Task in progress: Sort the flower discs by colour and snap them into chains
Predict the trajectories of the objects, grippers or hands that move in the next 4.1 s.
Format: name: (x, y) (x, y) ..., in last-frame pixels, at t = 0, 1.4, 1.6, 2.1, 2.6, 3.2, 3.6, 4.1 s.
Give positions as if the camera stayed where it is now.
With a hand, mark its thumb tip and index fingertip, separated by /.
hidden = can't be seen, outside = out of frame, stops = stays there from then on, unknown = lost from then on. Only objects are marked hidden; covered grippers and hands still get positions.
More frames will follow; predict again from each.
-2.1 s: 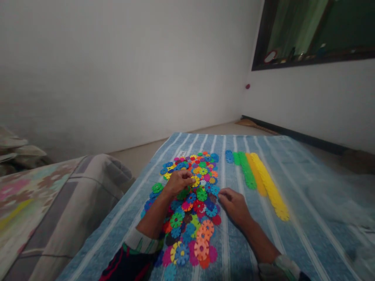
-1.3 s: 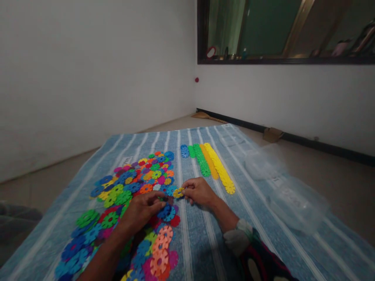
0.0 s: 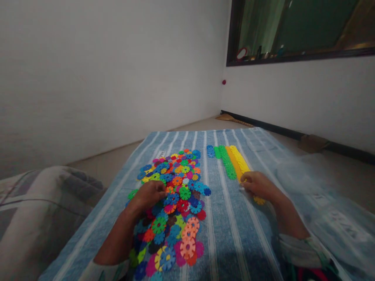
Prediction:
yellow flower disc: hidden (151, 181) (150, 181) (168, 176) (206, 189) (260, 196) (261, 198) hidden
left hand: (166, 194)/(164, 197) (153, 179)/(147, 183) (153, 180)/(147, 184) (166, 176)/(165, 177) (204, 190)/(203, 192) (205, 192)/(205, 196) (205, 193)/(205, 198) (198, 186)/(198, 192)
right hand: (243, 185)/(241, 186) (213, 189)/(212, 191) (214, 189)/(212, 191) (213, 188)/(212, 191) (211, 187)/(210, 189) (266, 192)/(266, 195) (267, 195)/(268, 198) (230, 186)/(229, 189)

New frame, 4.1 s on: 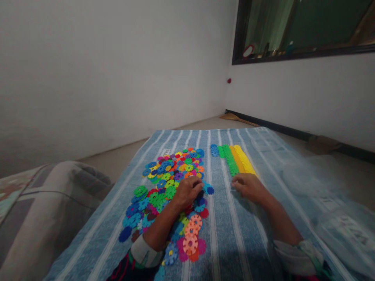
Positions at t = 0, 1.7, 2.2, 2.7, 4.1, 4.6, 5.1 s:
left hand: (202, 184)/(202, 190) (173, 167)/(169, 169) (159, 172)/(159, 173) (164, 177)/(165, 175) unknown
right hand: (233, 185)/(233, 188) (218, 188)/(215, 189) stops

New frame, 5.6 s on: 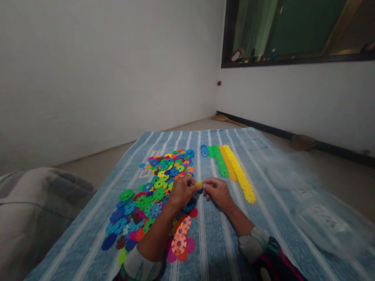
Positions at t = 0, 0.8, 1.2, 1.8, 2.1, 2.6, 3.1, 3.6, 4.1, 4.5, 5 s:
orange-yellow flower disc: (199, 186) (216, 194) (237, 177) (235, 178) stops
yellow flower disc: hidden hidden hidden hidden hidden hidden hidden hidden (162, 179) (179, 185) (226, 205)
left hand: (199, 186)/(194, 189) (214, 195)/(210, 197) (212, 196)/(210, 200) (212, 198)/(211, 201) (213, 199)/(210, 202) (210, 198)/(209, 202) (160, 177)/(161, 177) (163, 176)/(161, 177) (163, 174)/(158, 176) (180, 182)/(176, 184) (221, 204)/(220, 204)
right hand: (203, 186)/(202, 186) (222, 192)/(220, 196) (241, 179)/(238, 179) (240, 177)/(235, 175) (239, 175)/(235, 172) (219, 193)/(217, 195) (219, 193)/(217, 195) (219, 193)/(217, 194) (219, 193)/(217, 194) (212, 193)/(209, 193) (230, 200)/(226, 199)

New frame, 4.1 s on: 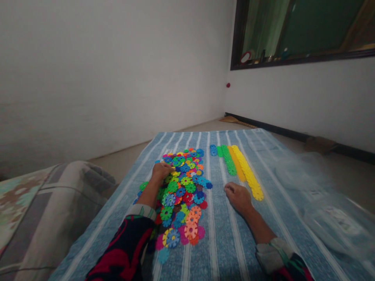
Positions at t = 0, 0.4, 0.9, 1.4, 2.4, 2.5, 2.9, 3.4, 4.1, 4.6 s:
yellow flower disc: (175, 173) (191, 178) (233, 198) (260, 194) (260, 198) stops
left hand: (175, 169)/(171, 171) (191, 176)/(188, 178) (229, 197)/(228, 197) (225, 198)/(226, 201) (203, 184)/(204, 188) (191, 180)/(192, 182) (190, 188)/(186, 184) unknown
right hand: (227, 188)/(225, 190) (220, 187)/(217, 187) (237, 194)/(233, 193) (262, 191)/(255, 189) (232, 191)/(230, 194) (222, 194)/(220, 199) (220, 198)/(217, 200) stops

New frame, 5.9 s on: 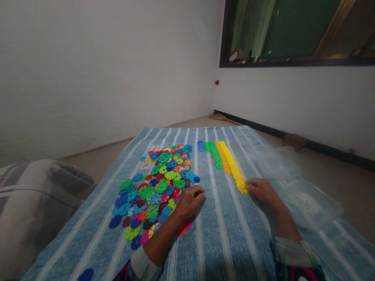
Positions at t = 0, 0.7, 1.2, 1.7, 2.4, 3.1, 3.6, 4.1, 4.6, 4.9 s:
yellow flower disc: hidden hidden hidden hidden hidden hidden hidden (189, 172) (210, 178) (241, 188)
left hand: (204, 195)/(205, 199) (204, 197)/(206, 201) (204, 198)/(206, 202) (190, 183)/(192, 187) (165, 166)/(166, 166) (161, 165)/(162, 168) (164, 165)/(165, 167) (185, 168)/(185, 175) (201, 177)/(200, 185) (204, 183)/(203, 190)
right hand: (248, 187)/(245, 190) (245, 193)/(244, 187) (247, 190)/(244, 184) (209, 187)/(207, 188) (200, 182)/(198, 184) (200, 181)/(198, 184) (200, 181)/(198, 183) (200, 176)/(200, 175) (214, 177)/(214, 179) (245, 186)/(247, 190)

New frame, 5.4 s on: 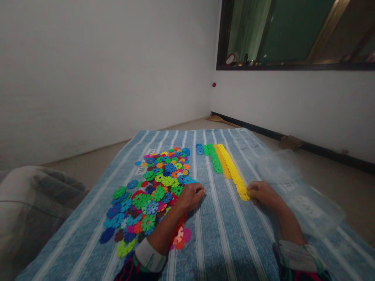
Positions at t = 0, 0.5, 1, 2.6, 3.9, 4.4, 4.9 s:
left hand: (204, 192)/(204, 197) (204, 194)/(205, 199) (180, 171)/(180, 172) unknown
right hand: (251, 195)/(250, 197) (233, 189)/(234, 194) (198, 187)/(197, 190) stops

